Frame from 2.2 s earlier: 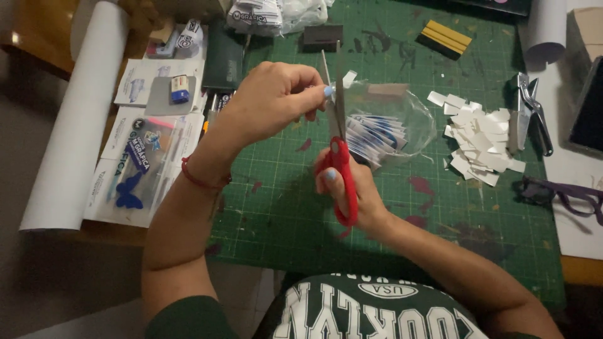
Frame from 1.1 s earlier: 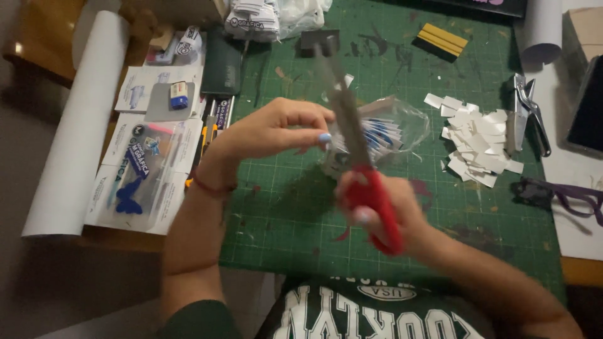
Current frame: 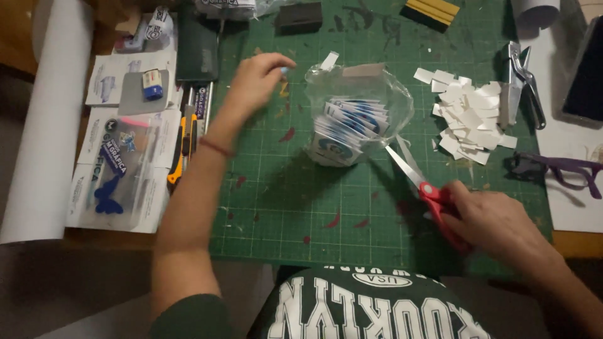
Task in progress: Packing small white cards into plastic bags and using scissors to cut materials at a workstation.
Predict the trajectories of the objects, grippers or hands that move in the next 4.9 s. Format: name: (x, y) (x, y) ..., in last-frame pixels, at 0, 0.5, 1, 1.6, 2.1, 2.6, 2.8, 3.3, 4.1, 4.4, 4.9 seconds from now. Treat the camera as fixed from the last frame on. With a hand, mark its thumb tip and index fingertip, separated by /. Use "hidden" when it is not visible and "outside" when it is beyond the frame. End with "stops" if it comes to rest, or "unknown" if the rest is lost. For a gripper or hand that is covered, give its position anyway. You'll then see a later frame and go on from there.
clear bag of blue-and-white cards: (351, 124) (351, 124) (346, 125) (325, 135) (314, 140) (323, 142) stops
left hand: (281, 69)/(296, 66) (307, 71)/(324, 55) (334, 147)/(351, 97) (320, 122)/(325, 113) (319, 129)/(320, 121) (319, 131)/(321, 124) (314, 128)/(320, 121) (310, 123)/(317, 117) stops
right hand: (439, 217)/(449, 203) (445, 214)/(449, 187) (370, 148)/(367, 90) (370, 91)/(348, 101) (362, 126)/(359, 119) (381, 96)/(390, 89) (394, 88)/(405, 90) (413, 76)/(426, 76) (413, 80)/(421, 60) (383, 132)/(361, 73) (372, 115)/(347, 118)

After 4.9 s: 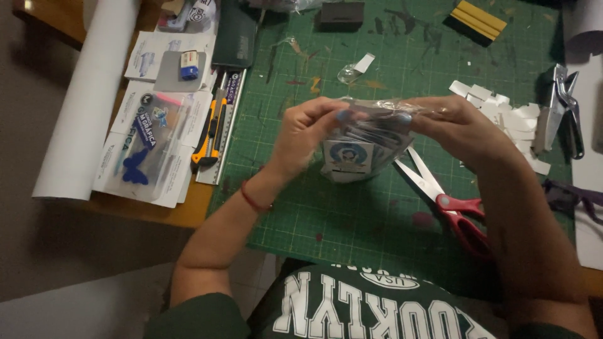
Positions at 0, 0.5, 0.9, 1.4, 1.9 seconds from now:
left hand: (347, 119)/(355, 113) (335, 126)/(348, 118) (330, 130)/(340, 141) (331, 130)/(339, 111) (340, 145)/(361, 121)
right hand: (411, 121)/(383, 121) (418, 130)/(393, 122) (421, 138)/(396, 148) (418, 146)/(390, 150) (399, 143)/(395, 135)

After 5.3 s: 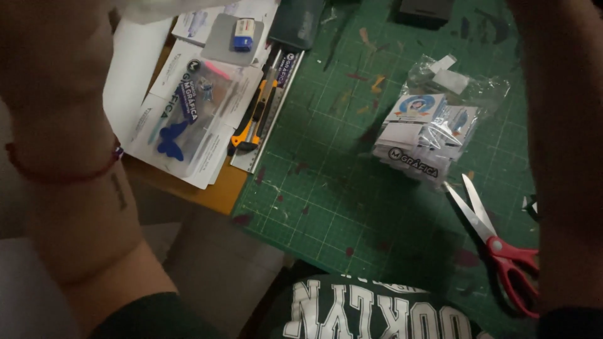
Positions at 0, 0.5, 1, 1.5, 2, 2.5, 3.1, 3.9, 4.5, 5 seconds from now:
large clear bag of stickers and white sheets: hidden (356, 119) (355, 118) (349, 115) (349, 118) (348, 126) (361, 132) (355, 137) stops
purple logo sticker with white backing: hidden (343, 75) (341, 70) (342, 75) (341, 79) (338, 86) (333, 106) stops
left hand: (127, 15)/(149, 21) (352, 204)/(326, 208) (317, 209)/(321, 164) (314, 184)/(324, 163) (326, 177)/(321, 175) (311, 162)/(313, 161) (350, 210)/(347, 210) (354, 210)/(352, 211) (354, 213)/(352, 213) (356, 216)/(352, 214)

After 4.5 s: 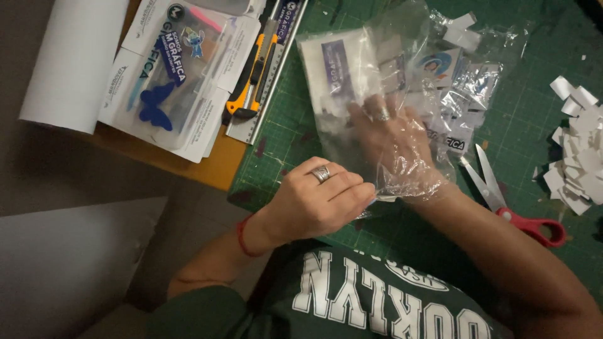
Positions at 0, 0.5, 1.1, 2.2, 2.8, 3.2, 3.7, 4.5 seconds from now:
left hand: (374, 191)/(371, 190) (376, 193)/(371, 192) (335, 112)/(328, 86) (334, 84)/(329, 83) (328, 80)/(323, 81) (330, 83)/(326, 84) (330, 82)/(325, 83) (330, 83)/(328, 76)
right hand: (358, 127)/(353, 115) (361, 144)/(350, 115) (358, 137)/(356, 94) (366, 128)/(355, 107) (372, 127)/(373, 124) (372, 113)/(369, 100) (365, 118)/(352, 105) (365, 114)/(352, 95)

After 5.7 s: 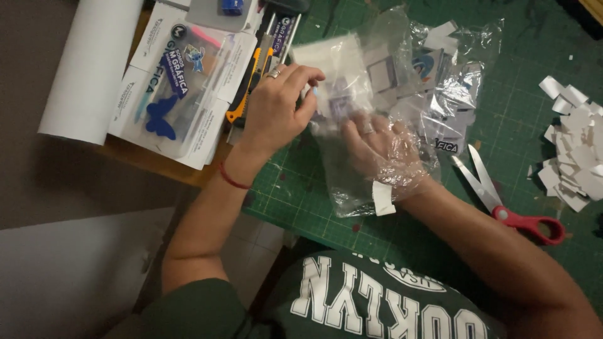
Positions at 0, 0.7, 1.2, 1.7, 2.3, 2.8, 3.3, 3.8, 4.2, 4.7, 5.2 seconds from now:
large clear bag of stickers and white sheets: (363, 109) (363, 114) (363, 110) (372, 114) (375, 112) (369, 104) stops
purple logo sticker with white backing: (341, 106) (357, 146) (362, 162) (375, 159) (394, 156) (414, 154) (409, 164) (409, 159) (406, 154) (401, 167) (391, 193)
left hand: (311, 92)/(323, 80) (333, 110)/(337, 75) (335, 112)/(341, 72) (416, 277)/(423, 262) (348, 160)/(380, 132) (373, 158)/(380, 155) (386, 160)/(391, 156) (386, 161)/(389, 153) (380, 160)/(391, 151) (381, 157)/(384, 155) (389, 172)/(391, 173)
right hand: (354, 149)/(348, 123) (373, 186)/(365, 158) (382, 200)/(372, 176) (398, 182)/(399, 135) (410, 180)/(404, 159) (441, 159)/(446, 137) (426, 164)/(436, 150) (429, 169)/(427, 154) (426, 171)/(426, 162) (415, 189)/(414, 186) (409, 194)/(392, 163)

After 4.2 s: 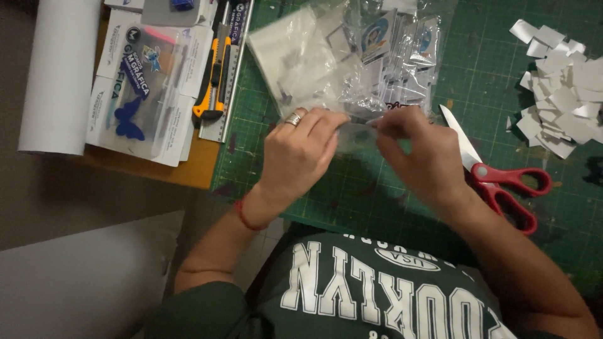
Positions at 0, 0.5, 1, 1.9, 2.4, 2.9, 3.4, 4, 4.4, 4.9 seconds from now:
purple logo sticker with white backing: (359, 121) (353, 134) (349, 162) (342, 174) (343, 169) (360, 137) (376, 121) (373, 125) (365, 129) (361, 132)
left hand: (336, 131)/(342, 120) (336, 127)/(336, 125) (342, 141)/(343, 142) (346, 143)/(344, 140) (332, 138)/(335, 128) (332, 148)/(346, 123) (349, 148)/(356, 144) (357, 157)/(351, 141) (347, 147)/(343, 146) (350, 146)/(344, 143)
right hand: (382, 135)/(380, 126) (368, 154)/(367, 151) (369, 160)/(347, 132) (363, 162)/(348, 138) (344, 208)/(338, 134) (381, 145)/(368, 141) (388, 136)/(370, 124) (387, 137)/(369, 121) (375, 155)/(374, 97) (383, 122)/(396, 134)

